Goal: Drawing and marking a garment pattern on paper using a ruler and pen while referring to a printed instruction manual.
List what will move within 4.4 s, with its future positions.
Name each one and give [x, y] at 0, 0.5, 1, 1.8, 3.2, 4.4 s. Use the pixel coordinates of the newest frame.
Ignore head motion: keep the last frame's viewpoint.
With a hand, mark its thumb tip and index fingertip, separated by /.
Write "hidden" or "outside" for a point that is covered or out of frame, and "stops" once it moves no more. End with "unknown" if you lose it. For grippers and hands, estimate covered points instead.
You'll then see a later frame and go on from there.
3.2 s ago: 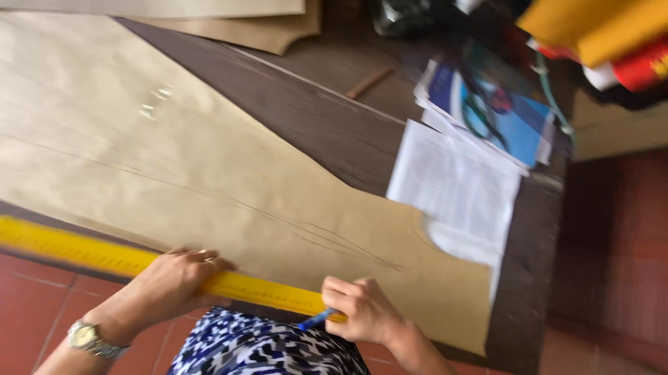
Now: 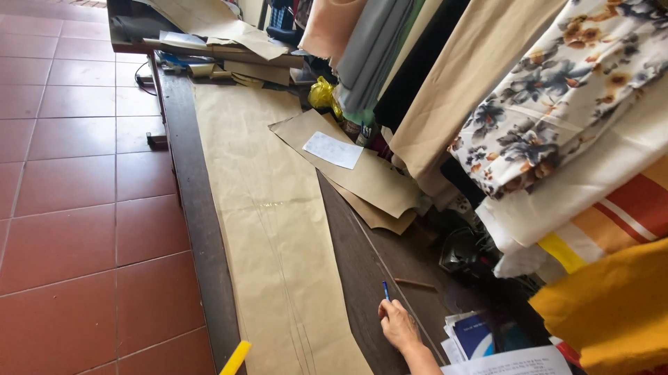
wooden pencil: [415, 283] [413, 288] [437, 338] outside outside outside
right hand: [386, 317]/[383, 317] [424, 293]/[419, 292] [432, 344]/[443, 321] outside outside outside

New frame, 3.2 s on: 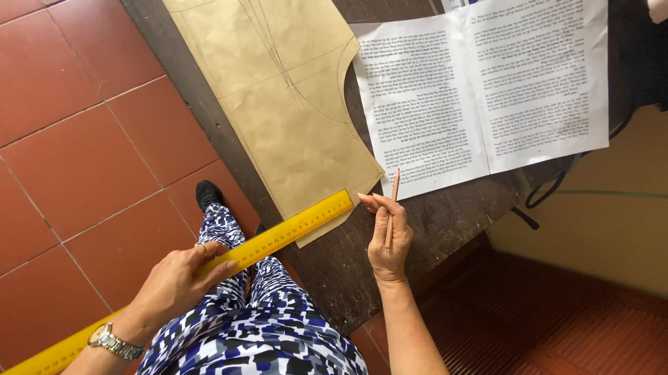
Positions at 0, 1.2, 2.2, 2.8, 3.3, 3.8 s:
long yellow ruler: [224, 266] [271, 243] [305, 229] [140, 321] [148, 316] [147, 316]
wooden pencil: [392, 208] [408, 208] [392, 202] [402, 209] stops
left hand: [235, 262]/[231, 264] [280, 249]/[271, 250] [280, 238]/[270, 229] [284, 248]/[271, 253] stops
right hand: [381, 211]/[373, 198] [414, 210]/[399, 191] [404, 196]/[387, 195] [410, 204]/[395, 193] stops

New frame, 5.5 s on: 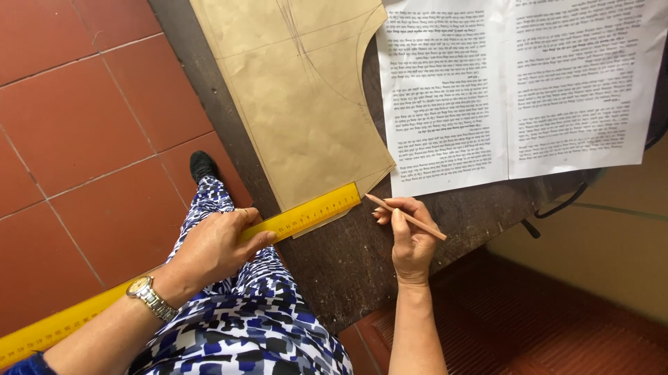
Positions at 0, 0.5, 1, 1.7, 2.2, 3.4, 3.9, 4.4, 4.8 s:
long yellow ruler: [120, 295] [122, 294] [120, 293] [119, 294] [140, 109] [286, 29] outside outside outside
wooden pencil: [406, 217] [403, 213] [402, 210] [402, 212] [444, 241] [424, 176] [421, 24] outside outside
left hand: [275, 234]/[264, 240] [276, 233]/[263, 243] [274, 233]/[263, 242] [277, 236]/[263, 244] outside outside unknown
right hand: [395, 208]/[386, 203] [389, 205]/[378, 205] [387, 202]/[377, 204] [385, 204]/[376, 208] [435, 231]/[425, 224] [427, 167]/[413, 164] [411, 12]/[407, 6] outside outside

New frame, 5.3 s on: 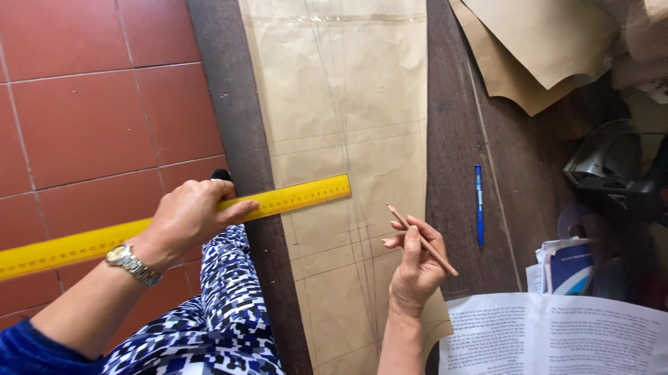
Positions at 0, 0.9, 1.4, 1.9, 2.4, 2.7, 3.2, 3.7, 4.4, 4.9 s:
long yellow ruler: [141, 231] [129, 229] [131, 229] [133, 229] [136, 230] [221, 209] [225, 208] stops
wooden pencil: [423, 241] [411, 225] [408, 225] [407, 226] [394, 215] [391, 207] [391, 202] [393, 202] [457, 195] [471, 201]
left hand: [256, 207]/[233, 208] [255, 206]/[232, 217] [255, 206]/[233, 216] [254, 205]/[233, 215] [252, 207]/[227, 216] [252, 207]/[222, 217] [250, 205]/[214, 225] stops
right hand: [413, 230]/[409, 221] [402, 212]/[395, 204] [397, 212]/[392, 203] [393, 213]/[389, 205] [381, 203]/[372, 197] [377, 200]/[368, 197] [378, 196]/[368, 196] [379, 197]/[369, 197] [438, 193]/[430, 215] [456, 194]/[446, 209]

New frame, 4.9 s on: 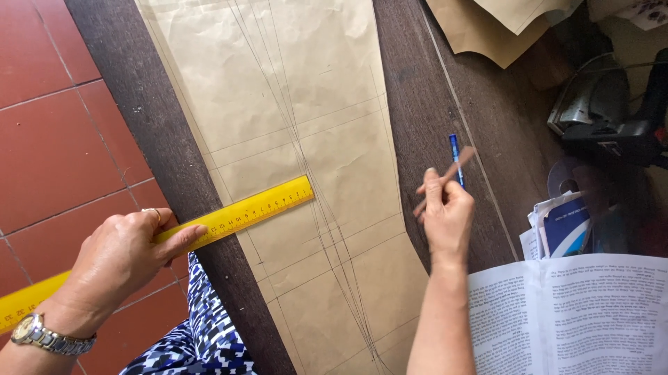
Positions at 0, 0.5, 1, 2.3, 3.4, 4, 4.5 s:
long yellow ruler: [172, 232] [176, 232] [175, 232] [67, 288] [174, 240] [173, 237] [144, 198]
blue ballpoint pen: [458, 172] [458, 172] [458, 172] [460, 175] [368, 216] [364, 213] [469, 321]
wooden pencil: [446, 179] [361, 206] [356, 206] [410, 188] stops
left hand: [201, 229]/[167, 260] [204, 229]/[172, 254] [204, 229]/[171, 255] [205, 233]/[180, 245] [205, 236]/[170, 259] [202, 234]/[172, 259] [127, 198]/[130, 220]
right hand: [427, 175]/[420, 192] [341, 202]/[331, 195] [338, 200]/[328, 198] [466, 196]/[475, 192] [346, 209]/[342, 204] [342, 204]/[336, 201] [445, 300]/[439, 298]

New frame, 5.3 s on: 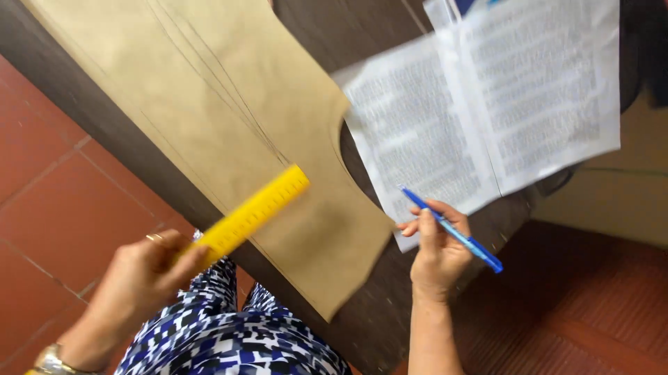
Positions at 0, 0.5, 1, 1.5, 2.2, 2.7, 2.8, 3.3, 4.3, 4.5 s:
long yellow ruler: [214, 245] [271, 331] [270, 329] [273, 330] stops
blue ballpoint pen: [452, 230] [428, 286] [427, 278] [428, 277] [428, 275] [428, 275] [428, 275] [429, 275] [424, 261] [422, 261]
left hand: [201, 256]/[202, 266] [289, 322]/[286, 320] [289, 324]/[287, 306] [290, 326]/[287, 311] [291, 328]/[289, 312] [292, 328]/[290, 313] [292, 328]/[289, 313] [292, 327]/[290, 313] [291, 319]/[286, 317] [290, 319]/[284, 317]
right hand: [426, 213]/[430, 204] [405, 277]/[402, 264] [401, 268]/[399, 261] [401, 267]/[399, 261] [402, 265]/[400, 260] [402, 265]/[400, 260] [402, 265]/[400, 260] [402, 265]/[400, 260] [396, 262]/[391, 258] [396, 261]/[391, 261]

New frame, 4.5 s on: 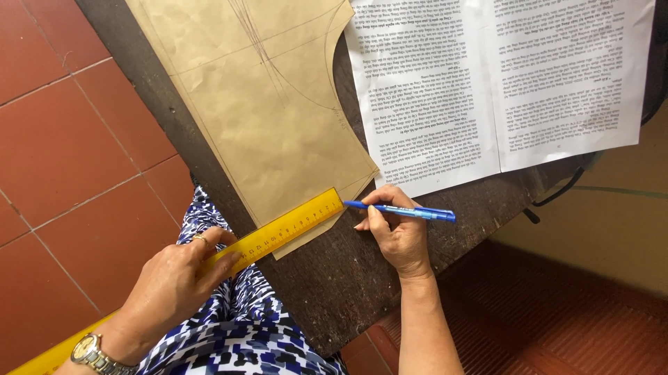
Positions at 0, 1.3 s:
long yellow ruler: [214, 262] [183, 47]
blue ballpoint pen: [400, 210] [364, 269]
left hand: [236, 251]/[231, 251] outside
right hand: [370, 207]/[365, 206] [340, 245]/[352, 234]

